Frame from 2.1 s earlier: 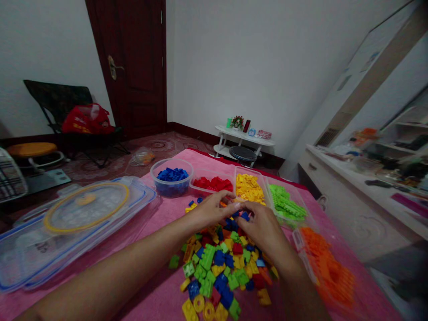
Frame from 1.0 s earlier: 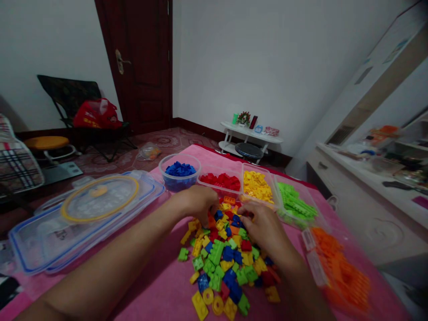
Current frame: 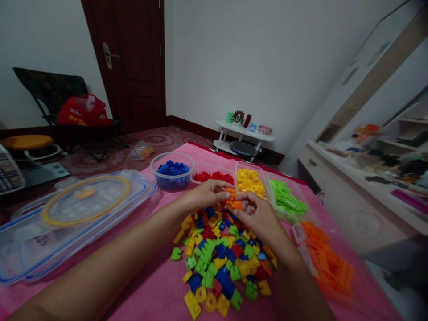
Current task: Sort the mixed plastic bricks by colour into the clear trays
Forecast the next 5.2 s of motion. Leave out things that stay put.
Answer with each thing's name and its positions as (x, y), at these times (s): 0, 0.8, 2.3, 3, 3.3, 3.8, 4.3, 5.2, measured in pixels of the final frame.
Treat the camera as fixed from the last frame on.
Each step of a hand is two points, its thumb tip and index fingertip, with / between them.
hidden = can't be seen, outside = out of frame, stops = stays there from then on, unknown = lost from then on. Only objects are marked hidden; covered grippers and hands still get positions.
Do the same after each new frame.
orange brick: (231, 193) (304, 209) hidden hidden hidden hidden hidden hidden
small red bricks: hidden hidden hidden hidden hidden (215, 200) (223, 193) (221, 178)
left hand: (234, 196)/(236, 190) (243, 210)/(242, 194) (233, 192)/(238, 196) (225, 164)/(223, 160) (225, 193)/(228, 191) (210, 198)/(219, 200) (221, 189)/(227, 188) (224, 167)/(225, 165)
right hand: (237, 211)/(235, 202) (299, 214)/(296, 207) (251, 206)/(247, 199) (257, 197)/(254, 194) (242, 212)/(230, 200) (238, 209)/(235, 205) (235, 214)/(232, 213) (255, 194)/(250, 194)

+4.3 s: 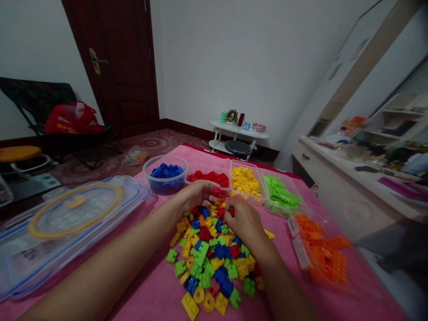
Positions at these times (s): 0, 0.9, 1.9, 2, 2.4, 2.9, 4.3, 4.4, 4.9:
pile of mixed plastic bricks: (216, 251) (216, 251) (216, 251) (216, 251) (216, 251) (216, 251) (218, 243) (219, 236) (226, 234)
small red bricks: (217, 192) (215, 178) hidden hidden hidden hidden hidden hidden hidden
left hand: (215, 188)/(221, 187) (217, 166)/(218, 165) (220, 205)/(225, 205) (216, 200)/(221, 201) (208, 210)/(217, 208) (228, 195)/(233, 186) (206, 172)/(213, 172) (204, 170)/(210, 169) (204, 169)/(211, 169)
right hand: (230, 212)/(227, 211) (247, 191)/(243, 191) (233, 214)/(231, 212) (233, 214)/(225, 206) (233, 214)/(226, 206) (232, 198)/(232, 192) (186, 307)/(179, 278) (206, 269)/(200, 252) (146, 259)/(149, 232)

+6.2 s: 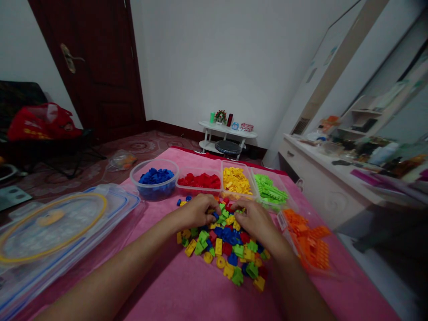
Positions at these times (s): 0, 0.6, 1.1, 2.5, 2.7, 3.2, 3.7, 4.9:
green brick: hidden hidden hidden (223, 199) (226, 206) (266, 171) hidden hidden
left hand: (213, 218)/(220, 216) (213, 210)/(220, 204) (224, 223)/(225, 221) (221, 196)/(226, 192) (225, 199)/(226, 191) (218, 199)/(223, 192) (222, 218)/(231, 217) (209, 201)/(214, 199)
right hand: (239, 214)/(231, 210) (230, 214)/(226, 214) (270, 182)/(267, 184) (232, 213)/(232, 206) (220, 214)/(219, 198) (263, 175)/(264, 169) (239, 215)/(241, 212) (235, 197)/(233, 193)

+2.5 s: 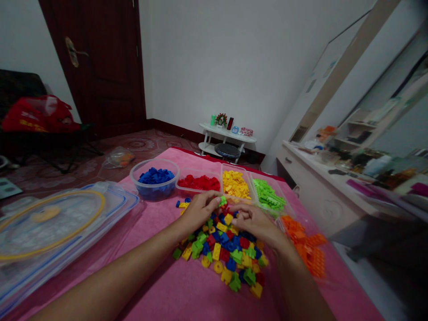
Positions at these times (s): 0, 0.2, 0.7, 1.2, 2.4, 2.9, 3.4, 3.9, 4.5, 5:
green brick: (223, 202) (226, 210) (266, 176) hidden hidden hidden hidden hidden hidden hidden
left hand: (221, 200)/(226, 196) (225, 202)/(226, 194) (218, 202)/(223, 196) (220, 222)/(230, 221) (209, 204)/(213, 202) (218, 215)/(218, 216) (216, 207)/(214, 216) (216, 204)/(219, 210) (216, 215)/(220, 213) (219, 220)/(220, 219)
right hand: (232, 217)/(231, 210) (220, 218)/(219, 201) (263, 180)/(264, 174) (238, 219)/(239, 216) (235, 201)/(232, 197) (241, 198)/(238, 195) (219, 220)/(212, 212) (235, 210)/(233, 207) (291, 215)/(289, 212) (251, 221)/(246, 215)

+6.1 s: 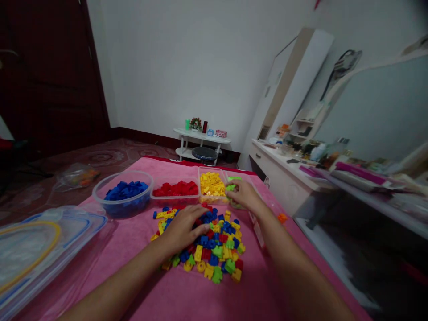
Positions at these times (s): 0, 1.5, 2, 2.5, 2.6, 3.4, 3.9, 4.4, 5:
right hand: (226, 194)/(225, 186) (260, 224)/(258, 224) (270, 257)/(267, 256) (263, 258)/(259, 253) (264, 252)/(257, 250) (266, 235)/(262, 237) (253, 199)/(255, 204) unknown

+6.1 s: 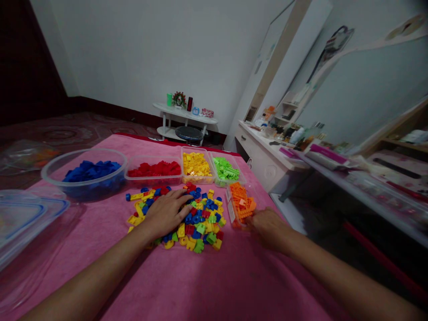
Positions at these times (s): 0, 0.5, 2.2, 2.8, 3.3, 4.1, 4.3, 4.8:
small yellow brick: hidden hidden hidden (254, 229) (254, 229) (253, 230) (254, 215) hidden
right hand: (253, 229)/(252, 229) (254, 230)/(252, 229) (247, 232)/(246, 227) (250, 239)/(251, 231) unknown

